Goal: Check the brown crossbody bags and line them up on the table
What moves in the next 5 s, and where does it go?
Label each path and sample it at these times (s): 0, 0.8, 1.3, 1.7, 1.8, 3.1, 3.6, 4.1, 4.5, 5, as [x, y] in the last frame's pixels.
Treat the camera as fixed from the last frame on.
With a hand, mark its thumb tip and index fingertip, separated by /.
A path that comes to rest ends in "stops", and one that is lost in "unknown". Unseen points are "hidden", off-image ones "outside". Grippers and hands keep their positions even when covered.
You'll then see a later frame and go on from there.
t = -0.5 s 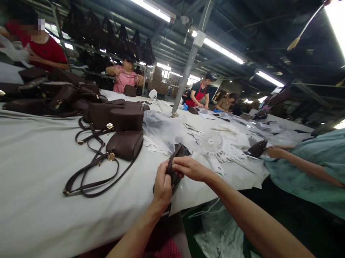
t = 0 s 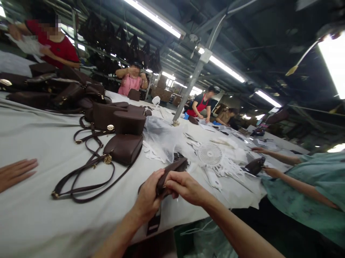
brown crossbody bag: [168, 179] [193, 152] [206, 138] stops
brown crossbody bag: [123, 148] [123, 148] [126, 153] [135, 155] [138, 157] [140, 175] stops
black hang tag: hidden hidden hidden hidden hidden [197, 167] [174, 206] [133, 256] [132, 231] [125, 165]
left hand: [164, 192]/[164, 175] [112, 167]/[114, 156] [116, 141]/[113, 142] [138, 147]/[141, 147] [140, 151]/[144, 152] [146, 207]/[151, 200] [153, 230]/[151, 234] [133, 234]/[136, 239] [113, 192]/[118, 191] [117, 168]/[123, 168]

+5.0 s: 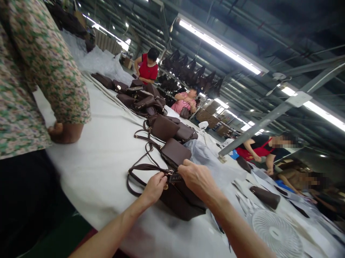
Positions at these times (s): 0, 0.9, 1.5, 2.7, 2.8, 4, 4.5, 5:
black hang tag: [175, 178] [171, 184] [166, 189] stops
left hand: [167, 176]/[170, 180] [166, 176]/[170, 177] [161, 173]/[163, 176] [168, 175]/[166, 175] [169, 173]/[166, 173] [165, 174]/[164, 174] [169, 173]/[169, 171] [168, 172]/[168, 171]
right hand: [183, 170]/[183, 176] [174, 171]/[174, 174] [166, 174]/[163, 176] [173, 170]/[169, 173] stops

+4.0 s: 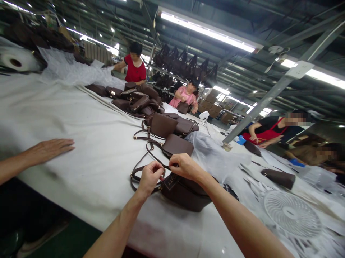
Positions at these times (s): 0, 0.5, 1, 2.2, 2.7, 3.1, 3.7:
left hand: [164, 170]/[164, 171] [168, 168]/[168, 167] [167, 167]/[167, 167] [167, 168]/[168, 170] [163, 169]/[162, 167] [159, 171]/[158, 168] [153, 167]/[155, 166]
right hand: [173, 167]/[170, 171] [172, 168]/[169, 172] [170, 166]/[169, 170] [171, 166]/[170, 169] [172, 170]/[170, 172] [172, 174]/[174, 179] [166, 166]/[164, 171]

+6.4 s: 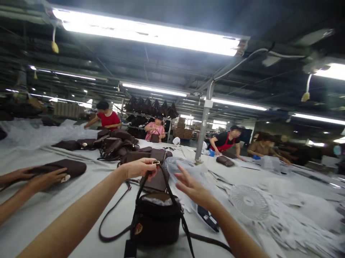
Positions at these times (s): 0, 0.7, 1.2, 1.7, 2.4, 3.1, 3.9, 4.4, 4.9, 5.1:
brown crossbody bag: [157, 220] [156, 219] [152, 215] [145, 213] [142, 215] [144, 217] [144, 214] stops
left hand: [158, 167]/[158, 169] [131, 160]/[134, 166] [125, 150]/[127, 154] [152, 156]/[148, 163] [149, 166]/[144, 171] [137, 154]/[138, 161] [150, 184]/[156, 162] [152, 182]/[158, 173] [153, 183]/[154, 177] [153, 183]/[152, 178]
right hand: [177, 183]/[175, 171] [160, 192]/[157, 194] [180, 190]/[184, 196] [164, 179]/[168, 182] [161, 163]/[162, 165] [152, 179]/[152, 181] [154, 178]/[154, 181] [157, 176]/[155, 176] [157, 174]/[149, 165] [155, 171]/[149, 166]

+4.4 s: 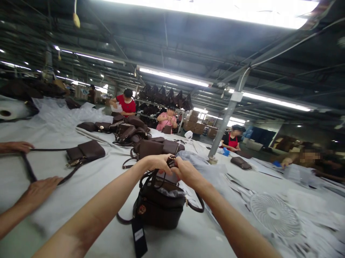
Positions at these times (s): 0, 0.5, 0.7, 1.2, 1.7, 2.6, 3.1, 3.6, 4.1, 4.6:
brown crossbody bag: [161, 206] [161, 206] [161, 206] [164, 202] [168, 201] [169, 200] [173, 202] [170, 204] [170, 204] [164, 205]
white paper strap tie: hidden hidden hidden hidden hidden hidden hidden [237, 253] outside [208, 219]
left hand: [171, 175]/[177, 166] [173, 176]/[173, 170] [173, 176]/[171, 171] [176, 175]/[170, 175] [171, 172]/[170, 174] [168, 172]/[165, 171] [172, 174]/[168, 174] stops
right hand: [175, 169]/[173, 168] [175, 167]/[168, 156] [174, 164]/[167, 157] [181, 166]/[175, 160] [243, 245]/[244, 254] outside/[235, 244] [241, 251]/[237, 250] [248, 254]/[235, 246] [230, 246]/[235, 253] [205, 215]/[204, 221]

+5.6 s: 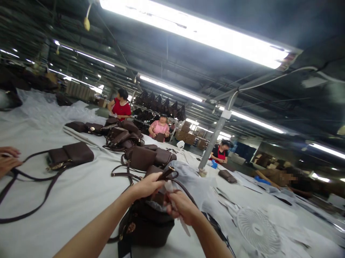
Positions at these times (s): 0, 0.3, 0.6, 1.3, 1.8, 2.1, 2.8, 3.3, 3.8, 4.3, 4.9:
brown crossbody bag: [151, 224] [147, 220] [150, 215] [153, 209] [156, 221] [159, 215] [155, 221] [155, 223] [157, 220] [155, 221] [159, 219]
white paper strap tie: [175, 202] [170, 202] [165, 198] [161, 193] [164, 189] [168, 186] [166, 188] [168, 190] [172, 178] [169, 188] [171, 185]
left hand: [167, 184]/[167, 184] [164, 188]/[173, 180] unknown
right hand: [163, 189]/[165, 198] [158, 189]/[158, 195] [168, 175]/[158, 179] [159, 178]/[155, 185] [163, 198]/[163, 188] [169, 188]/[165, 194] [167, 187]/[167, 192] [169, 180]/[166, 184] [174, 166]/[171, 169] [170, 174]/[172, 166] [173, 196]/[172, 197]

